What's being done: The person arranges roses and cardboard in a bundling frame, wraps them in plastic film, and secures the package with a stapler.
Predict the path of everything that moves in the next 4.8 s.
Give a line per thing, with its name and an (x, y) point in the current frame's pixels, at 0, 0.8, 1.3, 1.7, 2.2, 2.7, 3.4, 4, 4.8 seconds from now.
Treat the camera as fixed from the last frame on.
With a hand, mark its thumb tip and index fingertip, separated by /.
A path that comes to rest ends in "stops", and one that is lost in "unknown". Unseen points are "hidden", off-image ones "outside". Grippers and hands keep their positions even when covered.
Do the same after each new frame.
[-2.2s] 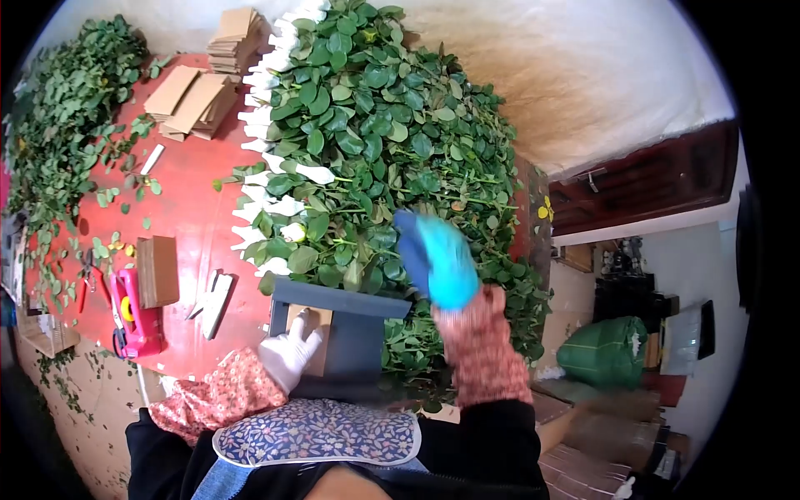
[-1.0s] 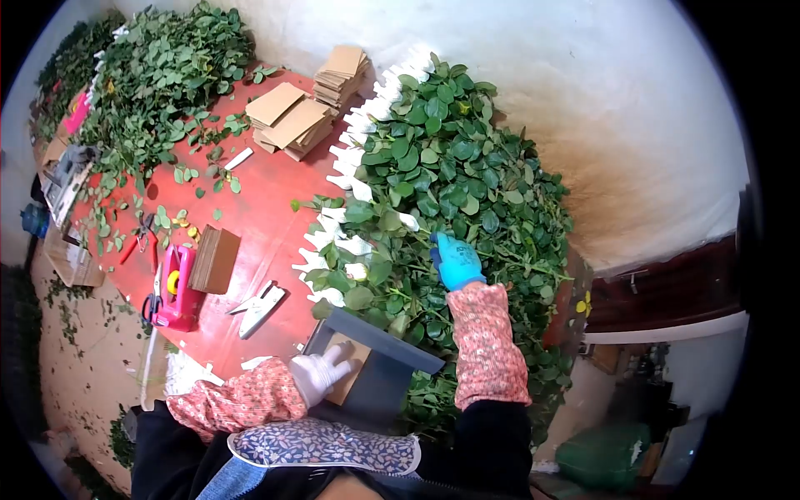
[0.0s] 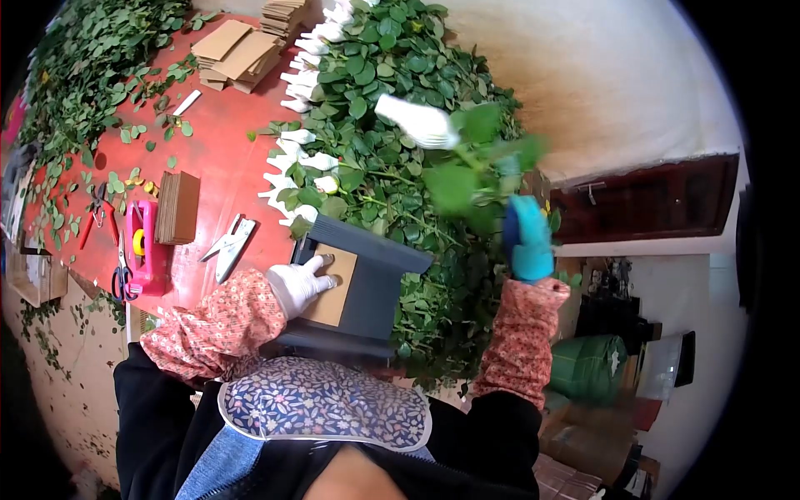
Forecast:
long-stemmed white rose: (481, 172) (566, 153) (381, 339) (372, 338) (373, 328) stops
long-stemmed white rose: hidden hidden hidden hidden hidden (389, 114) (419, 242) (412, 222) (399, 142)
left hand: (311, 293)/(336, 280) (310, 290)/(336, 282) (303, 289)/(332, 284) (307, 317)/(329, 284) (316, 323)/(328, 285) stops
right hand: (511, 219)/(508, 195) (560, 227)/(569, 205) (426, 353)/(415, 341) (409, 349)/(402, 339) (453, 205)/(459, 181) (408, 132)/(407, 122) (491, 265)/(490, 248) (462, 205)/(460, 185) (406, 153)/(397, 144)

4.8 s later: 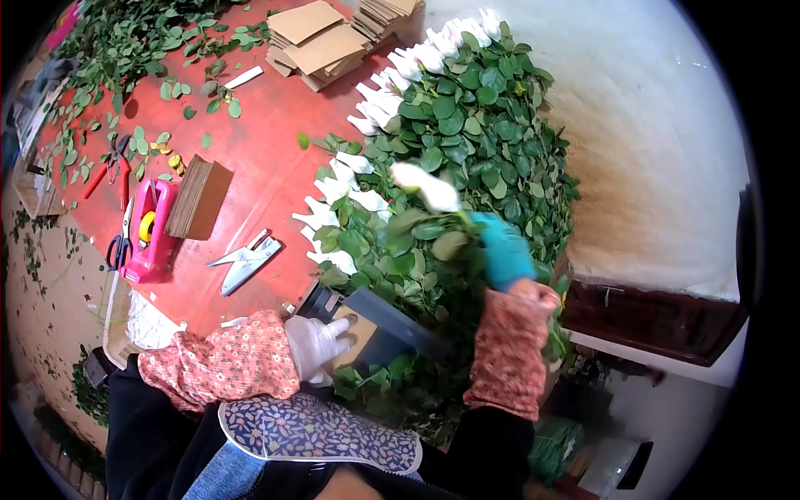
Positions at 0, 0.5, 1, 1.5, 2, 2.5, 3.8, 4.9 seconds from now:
long-stemmed white rose: (472, 231) (488, 230) (445, 222) (439, 241) stops
long-stemmed white rose: hidden hidden hidden hidden hidden (526, 107) (415, 389) (380, 383)
left hand: (323, 378)/(350, 340) (321, 377)/(348, 342) (329, 376)/(355, 339) (334, 381)/(358, 342) (337, 383)/(359, 346) (327, 377)/(356, 345) (322, 381)/(360, 321) (336, 374)/(340, 370)
right hand: (470, 237)/(464, 223) (488, 219)/(477, 207) (437, 224)/(431, 190) (405, 239)/(418, 204) (521, 148)/(527, 137) (530, 122)/(539, 114) (452, 409)/(448, 398) (408, 395)/(404, 378)

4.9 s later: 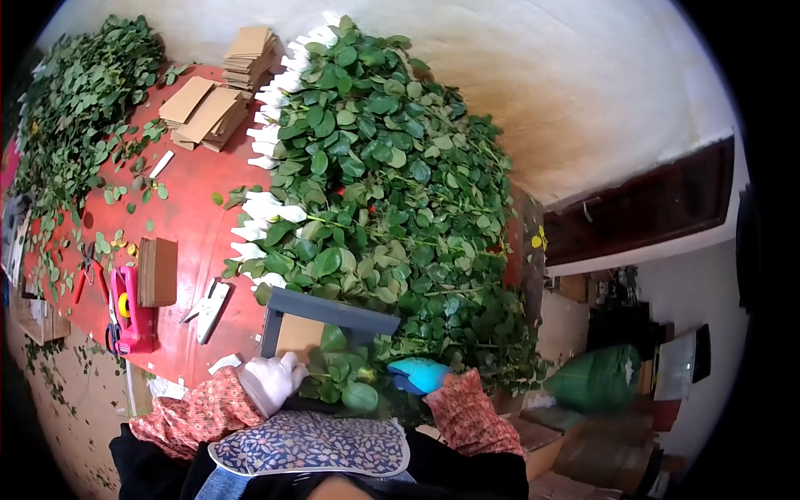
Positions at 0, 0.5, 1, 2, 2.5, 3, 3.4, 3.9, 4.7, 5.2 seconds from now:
long-stemmed white rose: hidden hidden (378, 76) (514, 110) (335, 230) (324, 225) (324, 225) hidden hidden hidden
long-stemmed white rose: hidden hidden hidden hidden hidden hidden (383, 79) (397, 145) (366, 364) (363, 369)
left hand: (293, 375)/(296, 370) (297, 378)/(298, 371) (297, 368)/(287, 367) (292, 378)/(298, 369) (292, 376)/(300, 369) (296, 371)/(293, 365) (292, 382)/(284, 378) (295, 374)/(292, 368) (298, 369)/(304, 352) (298, 374)/(302, 358)
right hand: (394, 382)/(386, 368) (427, 150)/(422, 132) (381, 87)/(383, 84) (533, 135)/(519, 120) (351, 240)/(349, 235) (391, 72)/(392, 60) (392, 86)/(399, 75) (447, 164)/(441, 124) (396, 375)/(402, 373) (426, 201)/(421, 192)

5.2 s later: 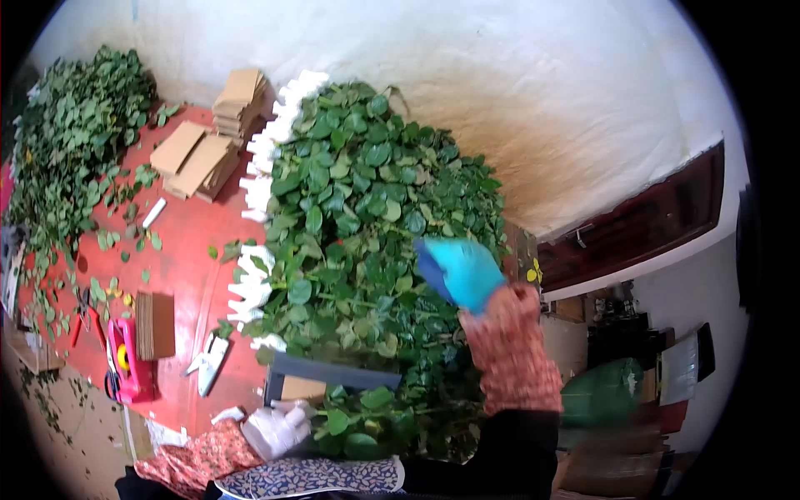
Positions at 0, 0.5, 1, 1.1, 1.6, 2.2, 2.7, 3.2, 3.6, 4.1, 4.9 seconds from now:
long-stemmed white rose: hidden (378, 124) (363, 279) (362, 366) (372, 395) stops
long-stemmed white rose: hidden hidden hidden hidden hidden hidden (369, 131) (424, 199) (424, 263) (350, 306) (339, 300)
left hand: (303, 430)/(306, 416) (300, 435)/(307, 418) (294, 428)/(301, 405) (293, 424)/(301, 405) (294, 434)/(310, 407) (302, 426)/(313, 412) (297, 414)/(312, 405) (299, 437)/(313, 412) (297, 442)/(311, 410) (293, 439)/(309, 413) (297, 435)/(310, 414)
right hand: (425, 265)/(419, 256) (384, 132)/(384, 126) (410, 280)/(411, 268) (395, 362)/(400, 356) (399, 408)/(392, 399) (431, 215)/(425, 197) (382, 138)/(381, 130) (441, 215)/(440, 195) (448, 283)/(447, 265) (374, 307)/(371, 297) (371, 305)/(368, 298)

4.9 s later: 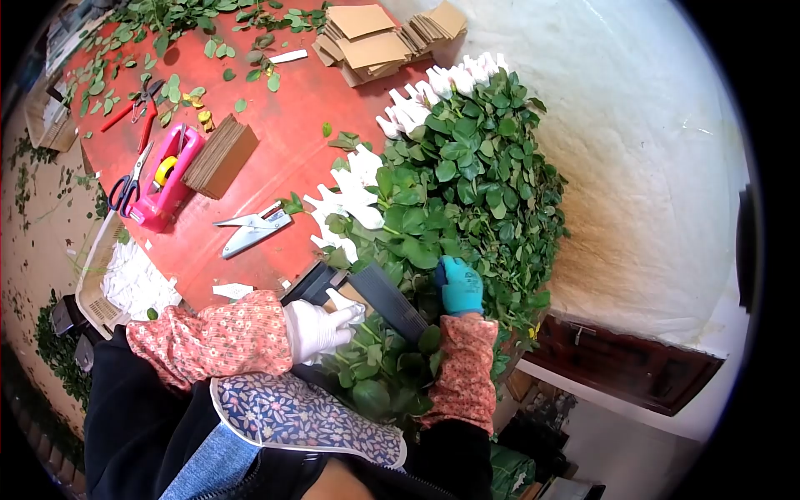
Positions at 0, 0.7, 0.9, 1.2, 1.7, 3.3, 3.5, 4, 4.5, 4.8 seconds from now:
long-stemmed white rose: (398, 344) (398, 344) (398, 344) (384, 339) (384, 343) (378, 342) (386, 336) stops
long-stemmed white rose: (425, 250) (415, 264) stops
white mesh bud sleeves: hidden hidden hidden hidden (350, 333) (287, 326) (284, 314) (293, 331) (187, 275) (105, 287)
left hand: (316, 351)/(345, 337) (315, 348)/(352, 335) (316, 351)/(354, 335) (322, 353)/(365, 337) (335, 322)/(342, 306) (295, 313)/(286, 317) (295, 338)/(288, 323) (299, 344)/(294, 338) (191, 283)/(172, 274) (121, 304)/(118, 286)
right hand: (443, 272)/(445, 265) (467, 295)/(472, 280) (388, 360)/(395, 339) (366, 336)/(372, 322) (372, 334)/(376, 321) (369, 342)/(362, 327) (405, 351)/(394, 335) (332, 373)/(337, 362) (326, 369)/(326, 363) (325, 370)/(328, 365)

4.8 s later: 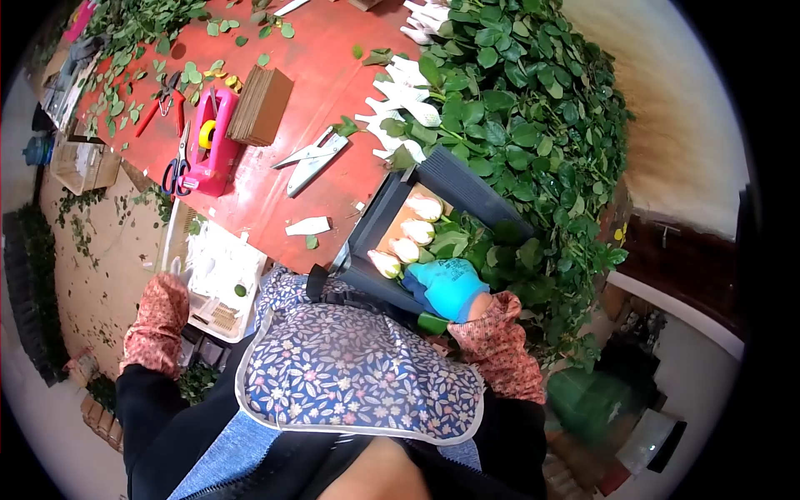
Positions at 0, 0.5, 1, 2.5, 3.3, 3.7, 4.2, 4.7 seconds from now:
long-stemmed white rose: (428, 287) (442, 297) (442, 297) (442, 297) (442, 297) (442, 297) hidden hidden
long-stemmed white rose: (472, 231) (472, 231) (472, 231) (472, 231) (461, 245) (463, 247) (467, 255) (482, 254)
left hand: (197, 279)/(192, 263) (383, 295)/(393, 277) (373, 291)/(390, 273) (395, 266)/(414, 249) (396, 270)/(418, 256) (395, 268)/(416, 258) (422, 266)/(440, 250) (416, 257)/(430, 245)
right hand: (413, 286)/(416, 280) (441, 291)/(436, 277) (467, 304)/(465, 278) (421, 270)/(425, 266) (434, 255)/(437, 253) (445, 242)/(446, 232) (443, 245)/(443, 236) (519, 156)/(522, 129)

